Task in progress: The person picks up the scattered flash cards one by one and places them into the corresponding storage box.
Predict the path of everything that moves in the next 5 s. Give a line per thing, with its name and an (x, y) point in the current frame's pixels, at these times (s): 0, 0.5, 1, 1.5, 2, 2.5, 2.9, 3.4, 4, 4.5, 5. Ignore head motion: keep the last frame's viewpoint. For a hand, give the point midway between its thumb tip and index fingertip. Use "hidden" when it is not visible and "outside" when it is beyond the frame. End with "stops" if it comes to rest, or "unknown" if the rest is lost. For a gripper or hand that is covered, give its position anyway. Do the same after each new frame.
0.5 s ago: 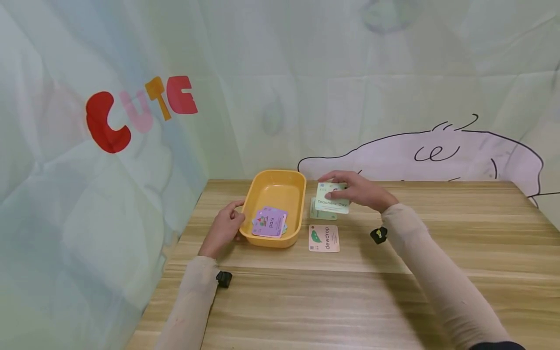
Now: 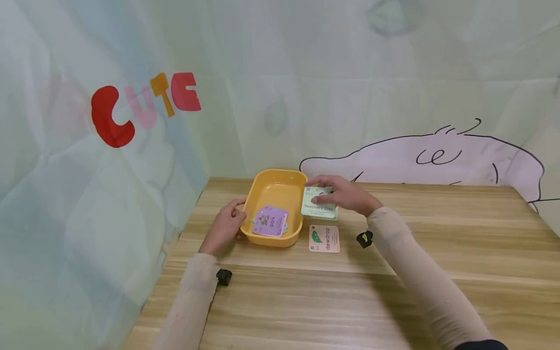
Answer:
green Teachers' Day flash card: (318, 201) (308, 203) (296, 202) (287, 204) (282, 205) stops
right hand: (298, 193) (288, 195) (277, 194) (269, 195) (264, 197) stops

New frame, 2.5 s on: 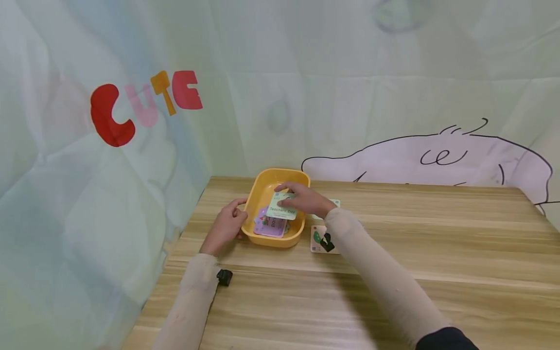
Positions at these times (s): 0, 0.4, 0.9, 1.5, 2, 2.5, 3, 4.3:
green Teachers' Day flash card: (282, 205) (282, 205) (282, 206) (281, 206) (282, 206) (281, 205) (281, 205) (273, 215)

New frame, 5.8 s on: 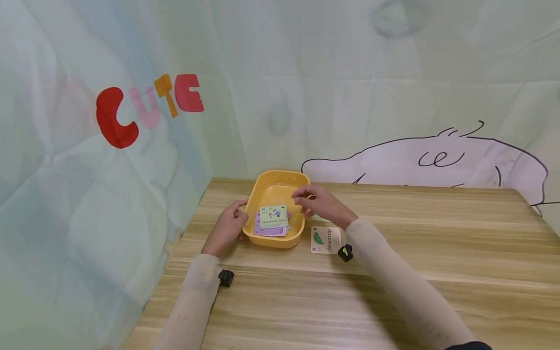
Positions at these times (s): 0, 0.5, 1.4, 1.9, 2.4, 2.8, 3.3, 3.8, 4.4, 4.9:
right hand: (284, 199) (296, 206) (315, 233) (317, 236) (317, 235) (317, 235) (317, 235) (317, 235) (316, 234) (313, 232)

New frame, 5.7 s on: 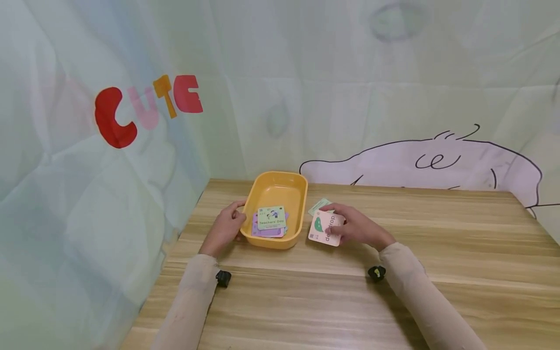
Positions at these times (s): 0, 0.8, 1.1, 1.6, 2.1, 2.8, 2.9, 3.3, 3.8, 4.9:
pink dewdrop flash card: (326, 227) (326, 215) (323, 211) (318, 205) (310, 202) (299, 202) (297, 201) (287, 204) (281, 202) (280, 205)
right hand: (312, 221) (313, 208) (310, 205) (305, 198) (298, 194) (288, 195) (285, 195) (277, 197) (270, 195) (270, 199)

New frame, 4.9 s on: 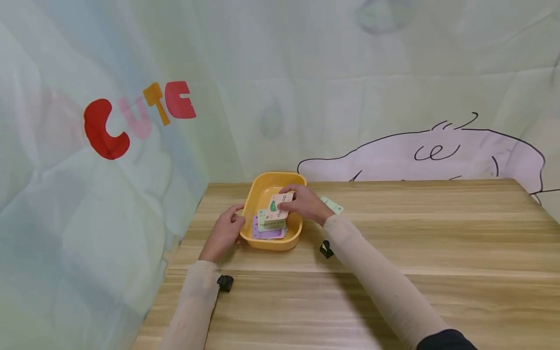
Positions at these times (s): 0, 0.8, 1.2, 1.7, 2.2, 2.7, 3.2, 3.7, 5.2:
pink dewdrop flash card: (279, 206) (277, 209) (271, 222) stops
right hand: (269, 201) (268, 203) (267, 201) (270, 200) (287, 198) (308, 200) (315, 207) (316, 210) (319, 202)

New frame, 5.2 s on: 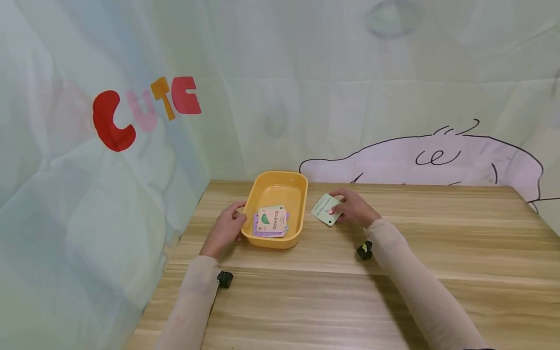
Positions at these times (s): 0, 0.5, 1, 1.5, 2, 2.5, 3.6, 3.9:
green flash card with red picture: (328, 209) (330, 205) (334, 198) (330, 195) (323, 196) (314, 199) (293, 204) (288, 204)
right hand: (319, 202) (323, 199) (327, 192) (324, 188) (316, 189) (307, 191) (287, 198) (282, 197)

